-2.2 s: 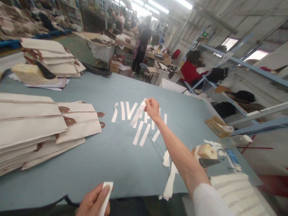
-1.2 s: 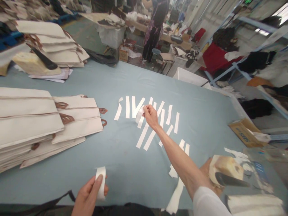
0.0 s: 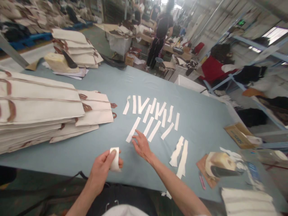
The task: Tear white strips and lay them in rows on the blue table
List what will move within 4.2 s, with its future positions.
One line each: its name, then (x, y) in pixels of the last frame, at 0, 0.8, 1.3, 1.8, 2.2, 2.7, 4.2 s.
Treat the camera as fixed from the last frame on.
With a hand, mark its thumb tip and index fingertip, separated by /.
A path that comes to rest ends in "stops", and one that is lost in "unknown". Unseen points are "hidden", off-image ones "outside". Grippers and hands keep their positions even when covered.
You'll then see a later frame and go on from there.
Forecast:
bundle of white strips: (115, 158) (94, 185) (93, 182) (100, 173) (110, 168) (119, 164) (108, 158)
white strip: hidden hidden hidden (107, 170) (118, 149) (139, 120) (127, 121)
left hand: (117, 150)/(120, 153) (72, 154)/(106, 153) (73, 160)/(101, 158) (95, 167)/(112, 165) (112, 165)/(116, 174) (117, 171)/(118, 181) (110, 151)/(113, 161)
right hand: (134, 140)/(132, 139) (110, 203)/(96, 204) (107, 190)/(97, 195) (115, 161)/(114, 164) (127, 138)/(128, 141) (149, 97)/(149, 101) (122, 127)/(122, 129)

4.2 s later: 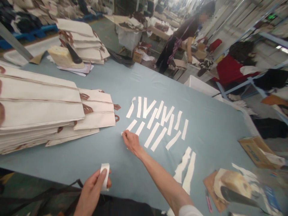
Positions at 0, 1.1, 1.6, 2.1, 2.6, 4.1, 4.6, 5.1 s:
bundle of white strips: (105, 175) outside outside outside (84, 201) (111, 193) (99, 189) (92, 191)
white strip: (130, 127) (126, 134) stops
white strip: hidden hidden hidden hidden (101, 195) (157, 108) (139, 110) (126, 117)
left hand: (107, 169)/(110, 178) outside/(71, 196) (12, 211)/(82, 188) (44, 193)/(91, 180) (76, 194)/(102, 182) (113, 187)/(110, 205) (101, 182)/(102, 198) (95, 183)/(95, 202)
right hand: (124, 134)/(123, 135) outside outside outside (105, 199)/(101, 204) (168, 98)/(166, 103) (144, 103)/(143, 106) (128, 113)/(127, 117)

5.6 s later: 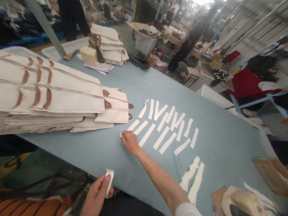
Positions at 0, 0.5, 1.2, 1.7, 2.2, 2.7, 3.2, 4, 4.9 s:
bundle of white strips: (109, 181) (99, 185) (106, 203) (112, 205) (115, 207) (120, 214) (140, 203) (147, 210) (146, 183)
white strip: hidden hidden hidden hidden hidden outside (179, 189) (210, 161) (213, 160)
left hand: (112, 175)/(111, 190) (103, 176)/(105, 187) (90, 169)/(120, 170) (90, 166)/(126, 169) (102, 174)/(129, 177) (124, 212)/(136, 196) (142, 213)/outside (154, 209)/outside (151, 182)/(145, 191)
right hand: (123, 134)/(122, 136) (117, 143)/(116, 138) outside outside outside (148, 197)/(142, 201) (197, 173)/(186, 170) (232, 159)/(223, 160) (226, 162)/(217, 161)

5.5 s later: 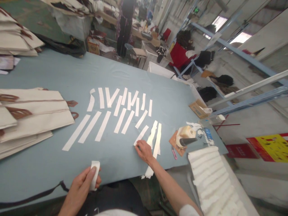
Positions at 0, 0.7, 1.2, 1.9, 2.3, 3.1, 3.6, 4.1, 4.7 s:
bundle of white strips: (94, 173) (58, 186) (39, 212) (32, 214) (46, 201) (92, 188) (106, 176) (94, 172) (89, 166)
white strip: hidden hidden hidden hidden outside (110, 153) (142, 128) (153, 116) (143, 124)
left hand: (96, 168)/(99, 174) (22, 173)/(65, 159) outside/(54, 175) outside/(50, 178) (32, 188)/(63, 182) (85, 198)/outside (99, 188)/(97, 203) (96, 167)/(96, 179) (91, 161)/(92, 172)
right hand: (134, 146)/(135, 144) (115, 161)/(114, 155) outside outside (65, 196)/(59, 201) (135, 120)/(135, 124) (155, 112)/(155, 116) (158, 110)/(157, 114) (149, 120)/(148, 122)

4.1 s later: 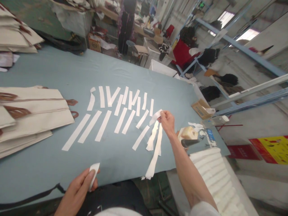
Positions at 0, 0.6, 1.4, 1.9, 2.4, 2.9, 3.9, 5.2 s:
bundle of white strips: (94, 174) (89, 167) (88, 175) (68, 197) (50, 212) outside (26, 215) (53, 192)
white strip: (155, 117) (144, 126) (126, 140) (123, 144) (121, 148) (115, 152) stops
left hand: (95, 170)/(96, 181) (91, 163)/(92, 173) (91, 170)/(90, 184) (72, 190)/(75, 199) (54, 206)/(63, 204) (6, 210)/(42, 191) outside/(50, 173) (60, 183)/(68, 189)
right hand: (161, 111)/(159, 114) (151, 120)/(149, 123) (121, 151)/(120, 153) (115, 158)/(114, 160) (105, 168)/(106, 162) (87, 192)/(87, 185) outside (81, 156)/(84, 162)

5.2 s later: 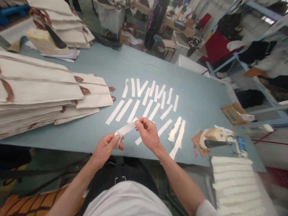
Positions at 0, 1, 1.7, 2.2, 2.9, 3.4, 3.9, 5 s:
bundle of white strips: (117, 139) (120, 161) (119, 156) (117, 154) (116, 152) (117, 154) (118, 148) (115, 138)
white strip: (127, 128) (166, 101) (151, 98) (148, 103) (138, 117) (137, 121) stops
left hand: (123, 135)/(124, 141) (125, 155)/(122, 165) (122, 148)/(122, 158) (120, 149)/(119, 156) (119, 149)/(118, 160) (120, 147)/(120, 157) (121, 149)/(125, 144) (115, 143)/(115, 148)
right hand: (136, 120)/(135, 126) (174, 94)/(171, 98) (158, 90)/(156, 94) (151, 99)/(150, 102) (138, 126)/(136, 128) (132, 137)/(133, 135) (126, 138)/(119, 148) (122, 123)/(121, 127)

